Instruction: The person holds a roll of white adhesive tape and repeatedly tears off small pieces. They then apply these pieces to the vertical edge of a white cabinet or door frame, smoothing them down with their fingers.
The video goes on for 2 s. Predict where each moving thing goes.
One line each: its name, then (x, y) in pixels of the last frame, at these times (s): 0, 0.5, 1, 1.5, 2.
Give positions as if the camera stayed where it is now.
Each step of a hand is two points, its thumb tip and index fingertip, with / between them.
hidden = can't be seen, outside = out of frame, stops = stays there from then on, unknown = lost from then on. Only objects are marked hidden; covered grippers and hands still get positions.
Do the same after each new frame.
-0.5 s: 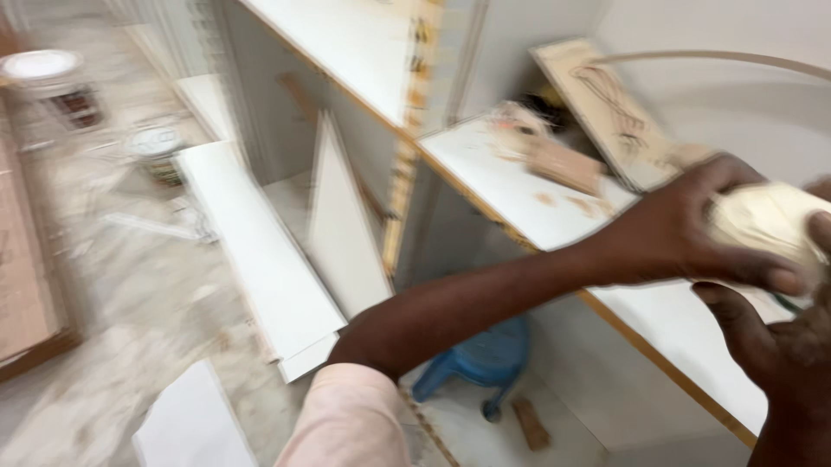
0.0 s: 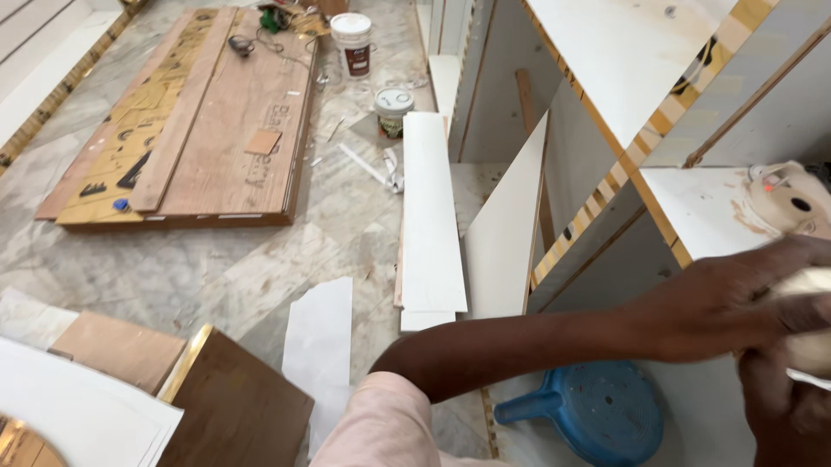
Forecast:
cream-colored ball of wadded tape: (808, 318) (695, 322) (639, 299) (669, 121) (663, 157)
left hand: (805, 308)/outside (682, 303)/(694, 281) (622, 294)/(628, 276) (472, 224)/(478, 222) (442, 210)/(448, 212)
right hand: (706, 326)/(799, 289) (701, 319)/(705, 297) (662, 274)/(648, 274) (647, 120)/(672, 103) (710, 124)/(737, 118)

